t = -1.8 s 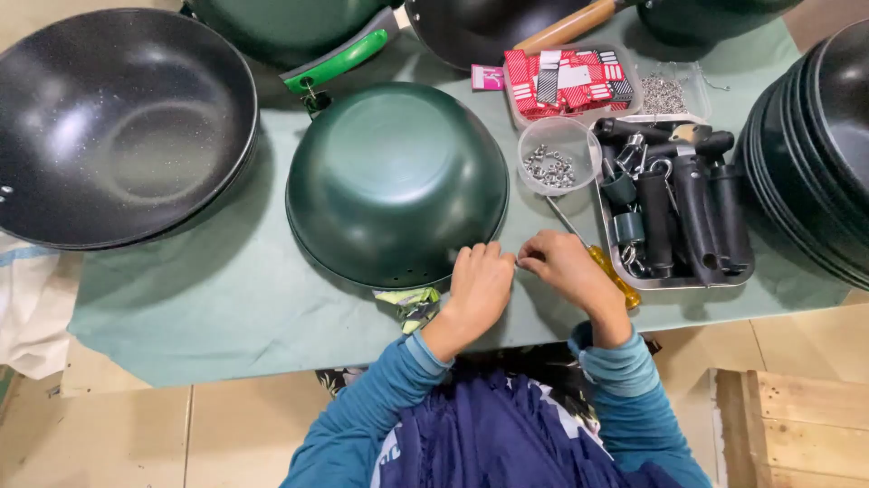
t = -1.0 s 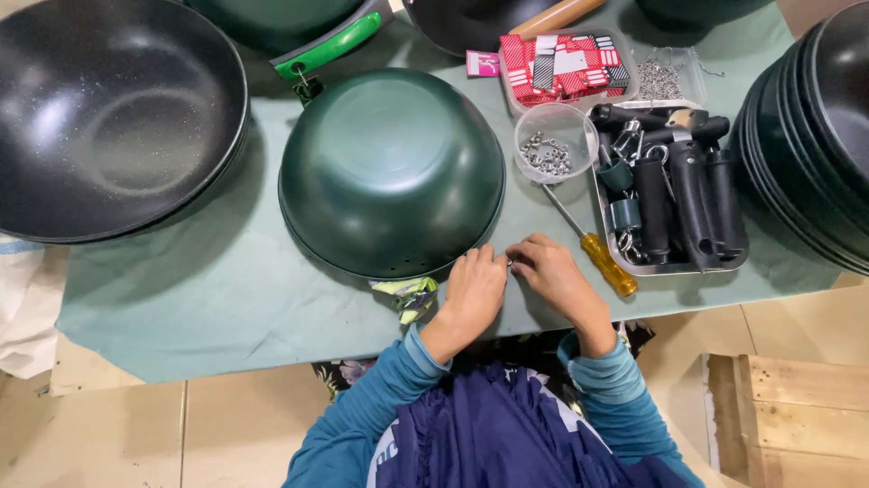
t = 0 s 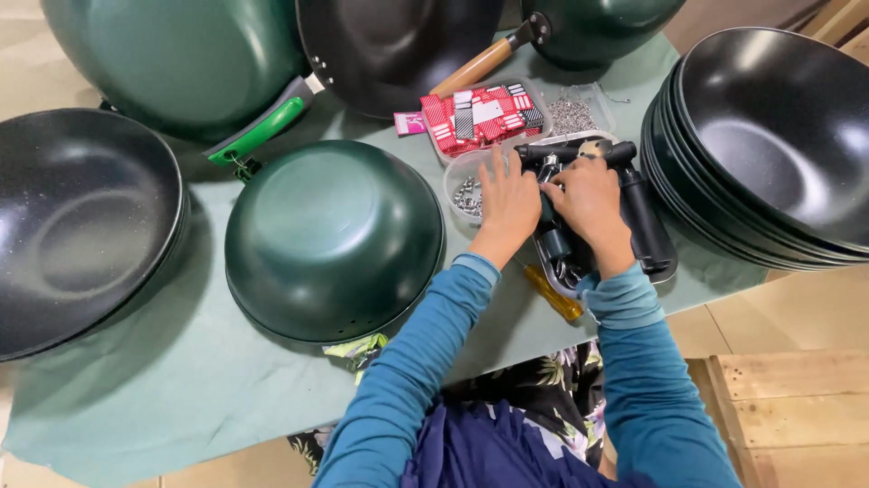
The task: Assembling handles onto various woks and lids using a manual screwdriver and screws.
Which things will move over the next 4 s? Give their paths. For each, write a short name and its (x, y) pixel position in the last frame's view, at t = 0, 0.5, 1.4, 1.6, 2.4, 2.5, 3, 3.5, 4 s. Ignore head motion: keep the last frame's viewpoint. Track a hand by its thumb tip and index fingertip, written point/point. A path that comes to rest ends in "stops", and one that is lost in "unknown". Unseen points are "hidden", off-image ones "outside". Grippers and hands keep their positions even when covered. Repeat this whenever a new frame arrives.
shiny metal handle bracket: (549, 169) (548, 169) (439, 156) (362, 181) (302, 243) (302, 244) (314, 252) (317, 265) (330, 301)
left hand: (533, 190)/(527, 184) (537, 190)/(534, 176) (427, 194)/(436, 153) (355, 226)/(363, 185) (298, 283)/(299, 244) (301, 283)/(303, 244) (314, 293)/(316, 264) (292, 284)/(296, 266) (298, 285)/(309, 272)
right hand: (546, 189)/(556, 189) (545, 180)/(557, 182) (458, 172)/(457, 172) (378, 202)/(376, 201) (294, 283)/(296, 277) (290, 285)/(293, 277) (329, 217)/(291, 226) (343, 256)/(328, 244) (349, 328)/(342, 298)

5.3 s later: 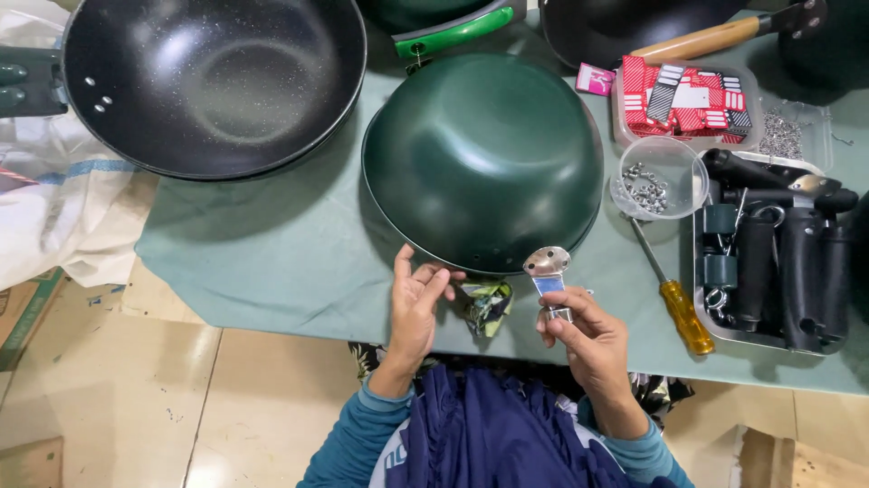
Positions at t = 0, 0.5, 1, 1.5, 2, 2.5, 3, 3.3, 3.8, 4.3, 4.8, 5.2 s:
shiny metal handle bracket: (549, 278) (564, 275) (536, 278) (512, 274) (511, 271) (509, 271) (512, 271) (512, 270) (512, 273) (513, 278) (501, 276) (498, 274)
left hand: (444, 273)/(419, 236) (478, 257)/(482, 249) (469, 240)/(507, 249) (475, 242)/(502, 258) (482, 241)/(508, 256) (481, 243)/(507, 256) (484, 243)/(509, 250) (502, 261)/(508, 249) (516, 266)/(515, 247) (514, 263)/(511, 249) (500, 258)/(497, 244) (493, 256)/(490, 240)
right hand: (550, 321)/(548, 295) (563, 322)/(561, 295) (534, 326)/(533, 296) (509, 321)/(507, 290) (508, 313)/(505, 283) (505, 311)/(502, 283) (507, 310)/(504, 283) (507, 309)/(503, 282) (504, 311)/(500, 284) (523, 315)/(520, 284) (630, 291)/(634, 275) (588, 301)/(594, 288)

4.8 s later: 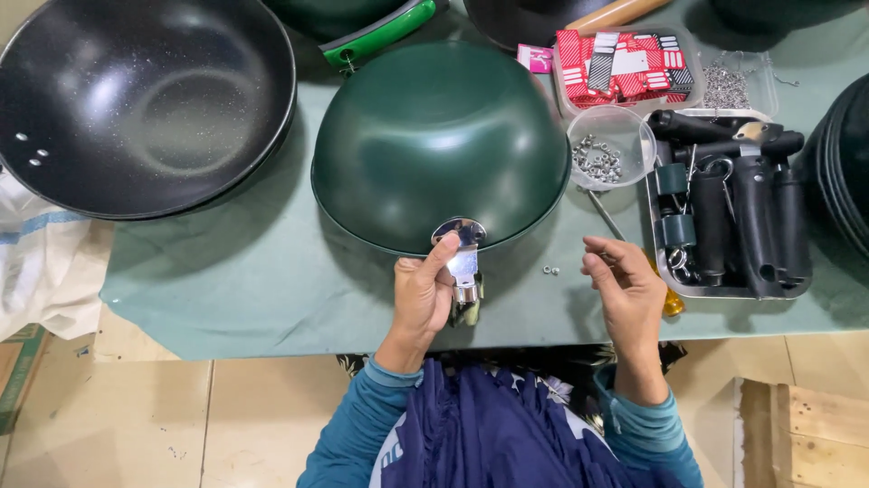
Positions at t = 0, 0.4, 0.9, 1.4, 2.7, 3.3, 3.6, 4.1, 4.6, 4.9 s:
left hand: (459, 241)/(454, 228) (455, 241)/(450, 226) (456, 244)/(449, 228) (457, 235)/(450, 217) (456, 227)/(448, 211) (450, 240)/(444, 230) stops
right hand: (588, 254)/(591, 239) (556, 272)/(560, 258) (553, 266)/(554, 254) (467, 242)/(472, 221) (548, 239)/(531, 230) (506, 188)/(476, 184) (515, 186)/(479, 185) (532, 197)/(491, 199) (547, 225)/(530, 219) (565, 266)/(567, 251)

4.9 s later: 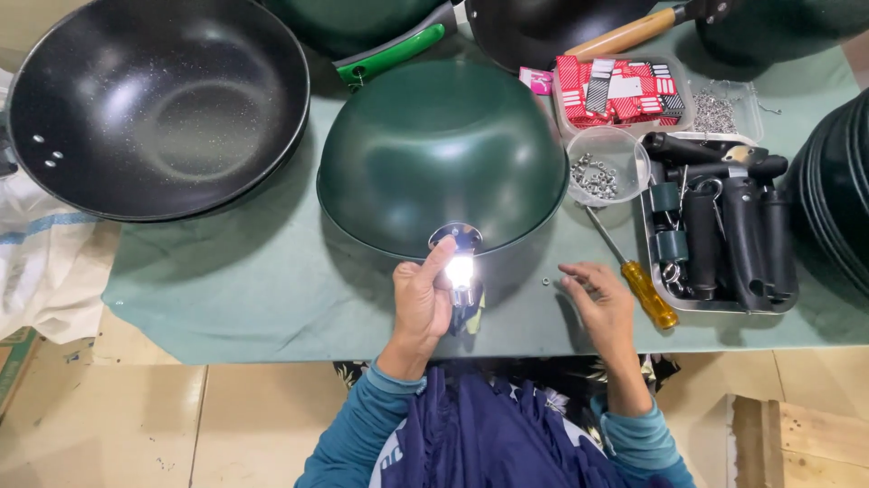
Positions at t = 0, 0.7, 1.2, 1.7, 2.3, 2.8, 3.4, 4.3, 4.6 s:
small silver nut: (546, 282) (543, 273) hidden hidden hidden hidden (448, 243) stops
right hand: (562, 279)/(563, 265) (546, 271)/(546, 262) (459, 243)/(453, 237) (453, 239)/(445, 240) (456, 240)/(446, 242) (452, 245)/(452, 239) (448, 258)/(463, 240) (495, 233)/(450, 246) (492, 235)/(463, 256)

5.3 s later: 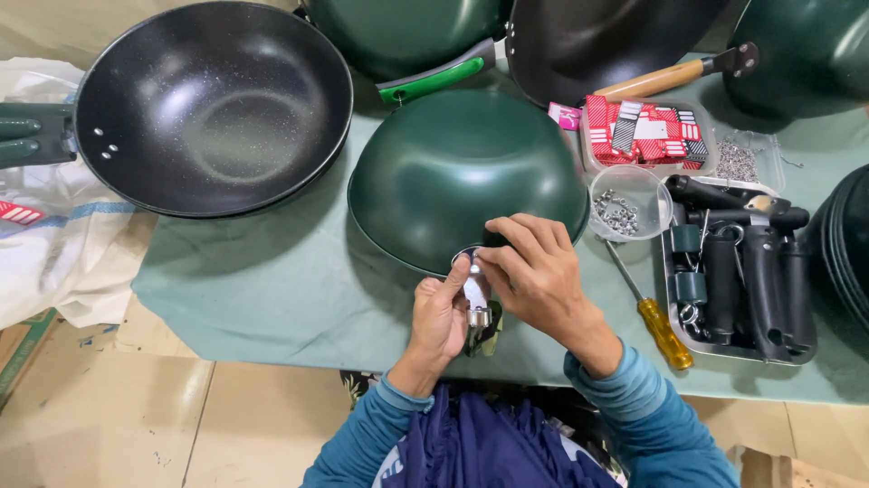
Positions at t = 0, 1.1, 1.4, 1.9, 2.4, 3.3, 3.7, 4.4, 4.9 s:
shiny metal handle bracket: (475, 287) (475, 290) (476, 289) (478, 291) (477, 292) (478, 292) (476, 300) (463, 306) (470, 284)
left hand: (466, 267)/(474, 265) (467, 269)/(475, 264) (468, 268)/(475, 262) (471, 269)/(477, 263) (470, 268)/(477, 262) (471, 269)/(478, 263) (467, 278)/(475, 275) (450, 310)/(445, 288) (447, 314)/(448, 277)
right hand: (481, 251)/(484, 253) (483, 254)/(480, 255) (481, 253)/(478, 256) (485, 255)/(482, 258) (483, 260)/(478, 253) (483, 259)/(485, 260) (481, 269)/(482, 267) (470, 283)/(472, 282) (484, 282)/(486, 279)

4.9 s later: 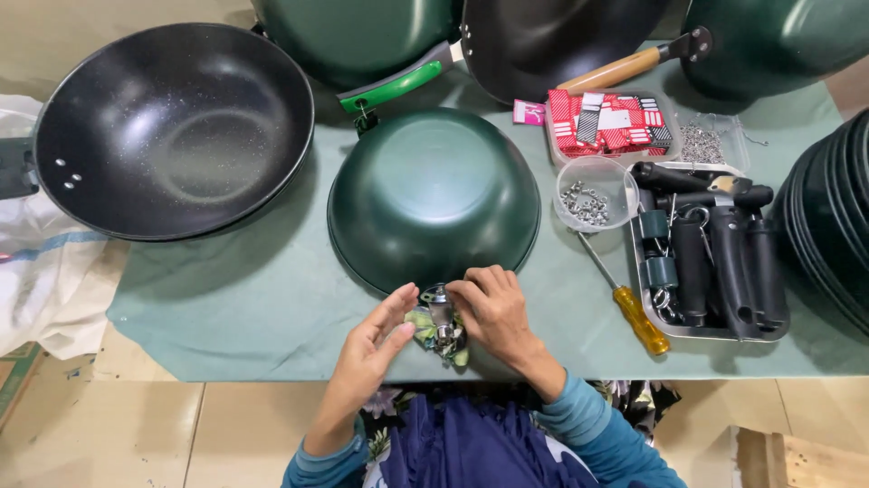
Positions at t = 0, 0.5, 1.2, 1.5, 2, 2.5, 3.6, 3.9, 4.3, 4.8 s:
left hand: (412, 326)/(413, 288) (586, 239)/(602, 220) (569, 181)/(572, 183) (563, 175)/(566, 187) (565, 175)/(567, 187) (568, 178)/(568, 188) (579, 181)/(580, 187) (580, 183)/(583, 187) (533, 305)/(531, 305) (536, 328)/(535, 314)
right hand: (451, 289)/(453, 286) (592, 227)/(594, 226) (583, 205)/(588, 204) (580, 200)/(587, 202) (580, 195)/(586, 198) (584, 191)/(588, 196) (599, 196)/(595, 196) (617, 204)/(618, 197) (569, 293)/(569, 284) (548, 312)/(545, 306)

